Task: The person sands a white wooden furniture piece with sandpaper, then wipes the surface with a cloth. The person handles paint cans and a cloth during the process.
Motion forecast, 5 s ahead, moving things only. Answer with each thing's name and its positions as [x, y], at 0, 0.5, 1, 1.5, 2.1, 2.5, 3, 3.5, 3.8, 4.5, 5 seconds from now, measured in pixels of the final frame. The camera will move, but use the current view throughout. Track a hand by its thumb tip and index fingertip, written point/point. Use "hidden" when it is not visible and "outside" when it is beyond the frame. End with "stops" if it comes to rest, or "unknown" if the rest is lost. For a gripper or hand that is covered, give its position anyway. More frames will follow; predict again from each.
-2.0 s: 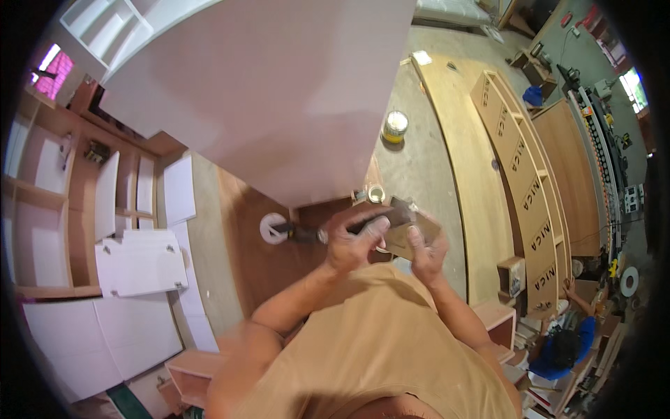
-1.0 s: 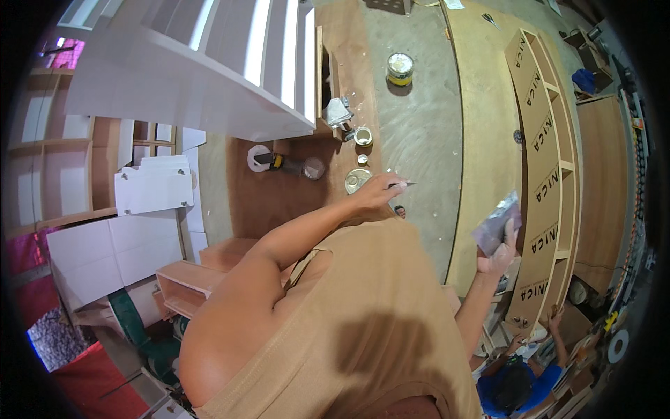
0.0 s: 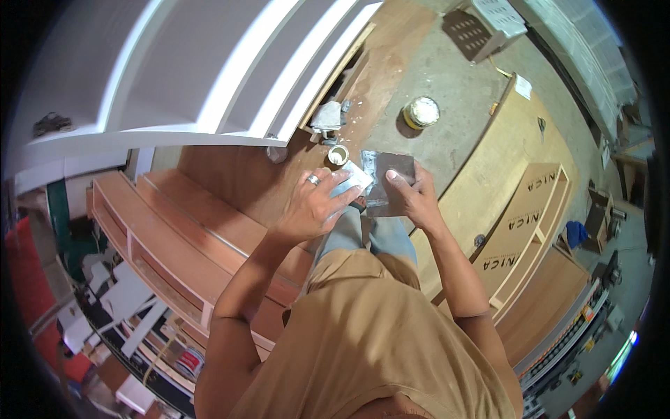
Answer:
small dark putty scraper: [351, 179] [312, 189] [286, 178] [273, 158] [265, 155] [265, 152] [268, 150] stops
wide metal putty plate: [387, 184] [372, 156] [350, 164] [365, 182] [374, 181] [369, 184] [370, 183] [367, 183] [365, 183] stops
left hand: [338, 205]/[360, 188] [296, 186]/[315, 181] [278, 188]/[279, 173] [280, 162]/[272, 157] [271, 153]/[273, 148] [272, 147]/[273, 145] stops
right hand: [390, 174]/[387, 164] [378, 149]/[376, 145] [348, 160]/[346, 156] [364, 181]/[365, 173] [372, 178]/[374, 170] [368, 182]/[367, 176] [370, 181]/[369, 173] [368, 181]/[367, 173] [365, 181]/[363, 174] stops

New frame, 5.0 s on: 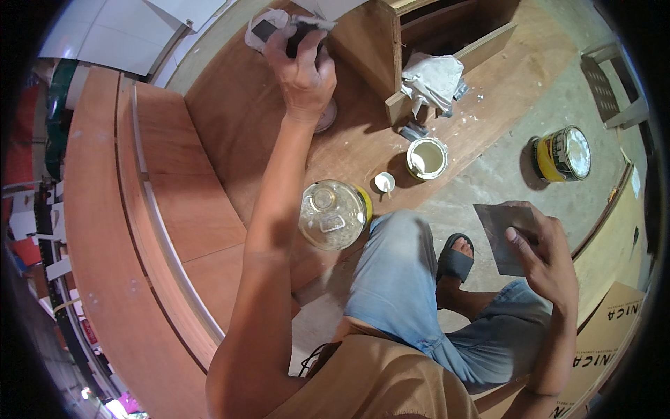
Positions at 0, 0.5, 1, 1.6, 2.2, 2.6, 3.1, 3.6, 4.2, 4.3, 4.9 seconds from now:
small dark putty scraper: [308, 37] [510, 183] [354, 62] [360, 39] [349, 18] [343, 7] [372, 36] [471, 145] [326, 41] [327, 39] [307, 9]
wide metal putty plate: [507, 239] [545, 169] [565, 182] [561, 186] [562, 188] [560, 187] [554, 184] [527, 164] [548, 176] [546, 177] [553, 183]
left hand: [320, 52]/[321, 31] [499, 226]/[533, 203] [351, 71]/[342, 61] [363, 43]/[353, 45] [350, 24]/[341, 22] [343, 13]/[334, 9] [369, 47]/[358, 43] [461, 169]/[489, 152] [311, 44]/[314, 43] [312, 38]/[315, 40] [291, 11]/[296, 14]
right hand: [511, 230]/[508, 213] [565, 157]/[539, 135] [590, 174]/[573, 151] [586, 174]/[574, 152] [588, 179]/[575, 152] [586, 178]/[573, 148] [577, 175]/[566, 147] [547, 147]/[524, 126] [574, 161]/[556, 135] [574, 164]/[556, 140] [578, 170]/[563, 147]

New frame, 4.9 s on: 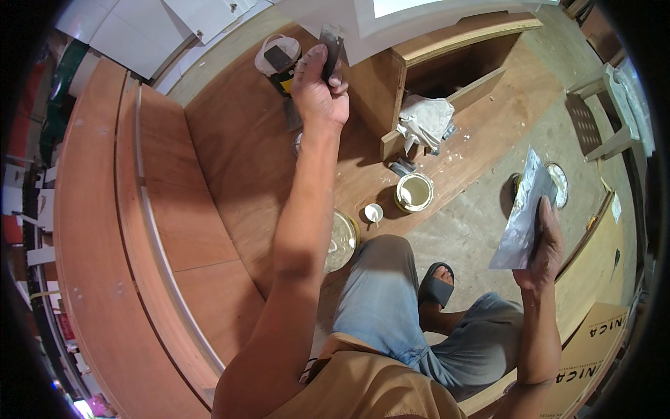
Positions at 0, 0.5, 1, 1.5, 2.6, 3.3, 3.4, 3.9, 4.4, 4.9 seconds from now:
small dark putty scraper: [330, 50] [310, 81] [398, 173] [443, 176] [318, 40] [316, 50] [315, 57] [321, 54] [324, 68] [325, 92]
wide metal putty plate: [524, 212] [524, 204] [510, 197] [501, 198] [518, 211] stops
left hand: [316, 49]/[319, 53] [297, 82]/[309, 82] [392, 172]/[388, 160] [437, 204]/[463, 185] [329, 62]/[332, 39] [326, 66]/[329, 46] [323, 73]/[326, 52] [335, 75]/[334, 52] [338, 86]/[338, 67] [336, 107]/[336, 88]
right hand: [546, 199]/[534, 182] [545, 193]/[534, 176] [527, 189]/[523, 170] [512, 188]/[512, 168] [538, 202]/[534, 186] [540, 202]/[534, 188] [540, 203]/[534, 189] [538, 203]/[533, 188] [538, 206]/[532, 190] [537, 200]/[532, 183]

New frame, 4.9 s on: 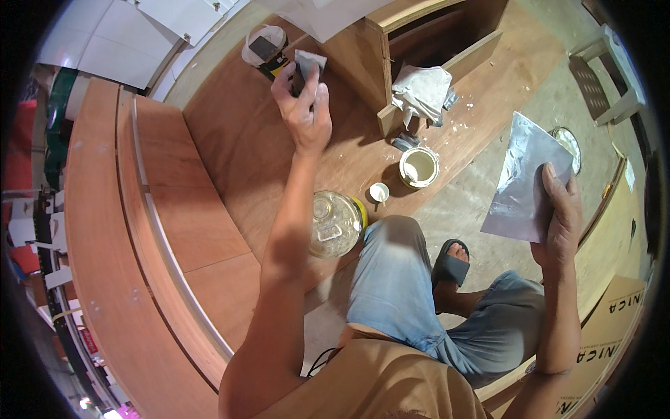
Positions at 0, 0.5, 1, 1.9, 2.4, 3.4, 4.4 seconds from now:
small dark putty scraper: [307, 72] [478, 161] [287, 27] [314, 64] [475, 150] [359, 52] [350, 49]
wide metal putty plate: [527, 180] [526, 168] [536, 167] [525, 169] [524, 161] [542, 177] [545, 182]
left hand: [321, 86]/[317, 66] [473, 194]/[498, 169] [298, 49]/[300, 23] [316, 87]/[327, 65] [461, 170]/[490, 156] [362, 55]/[354, 53] [350, 50]/[344, 49]
right hand: [549, 167]/[542, 149] [549, 152]/[527, 135] [558, 156]/[542, 140] [550, 157]/[536, 140] [544, 149]/[527, 133] [564, 163]/[549, 147] [568, 166]/[553, 148]

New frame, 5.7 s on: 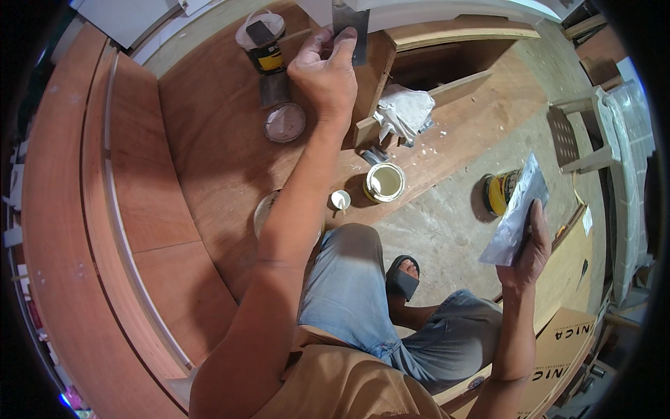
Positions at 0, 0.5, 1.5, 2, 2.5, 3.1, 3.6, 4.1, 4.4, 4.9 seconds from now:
small dark putty scraper: [351, 34] [370, 63] [449, 155] [521, 224] [496, 185] [384, 167] [385, 178] [354, 163] [357, 163] [368, 184]
wide metal putty plate: [516, 214] [511, 207] [537, 200] [583, 254] [516, 233] [440, 188] [391, 201] [393, 224] [393, 222] [416, 209]
left hand: [348, 32]/[340, 30] [359, 72]/[350, 68] [446, 167]/[453, 148] [519, 216]/[521, 207] [486, 191]/[490, 173] [376, 182]/[392, 168] [371, 190]/[385, 186] [356, 160]/[353, 157] [358, 162]/[355, 156] [369, 189]/[370, 177]
right hand: [540, 205]/[529, 186] [535, 201]/[523, 180] [556, 202]/[554, 184] [583, 261]/[596, 248] [533, 226]/[530, 211] [453, 182]/[450, 172] [399, 194]/[398, 188] [403, 218]/[404, 210] [405, 217]/[405, 209] [428, 206]/[429, 198]

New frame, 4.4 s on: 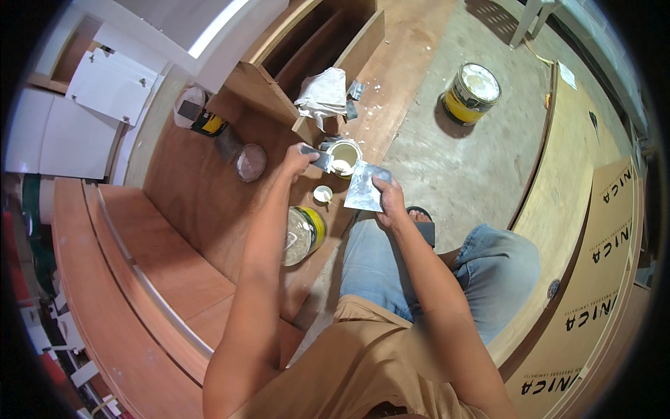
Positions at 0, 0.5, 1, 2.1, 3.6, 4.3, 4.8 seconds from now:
small dark putty scraper: [317, 158] [318, 170] [363, 152] [415, 190] [424, 170] [414, 184] [423, 163]
wide metal putty plate: [367, 186] [373, 165] [416, 143] [449, 177] [450, 162] [446, 162] [461, 149]
left hand: [317, 157]/[313, 154] [319, 174]/[317, 164] [369, 157]/[374, 142] [428, 192]/[409, 204] [434, 173]/[428, 180] [431, 171]/[410, 185] [422, 162]/[412, 157]
right hand: [374, 177]/[372, 170] [380, 156]/[380, 149] [427, 133]/[429, 124] [458, 164]/[457, 153] [453, 155]/[457, 148] [454, 154]/[454, 150] [468, 147]/[468, 142]

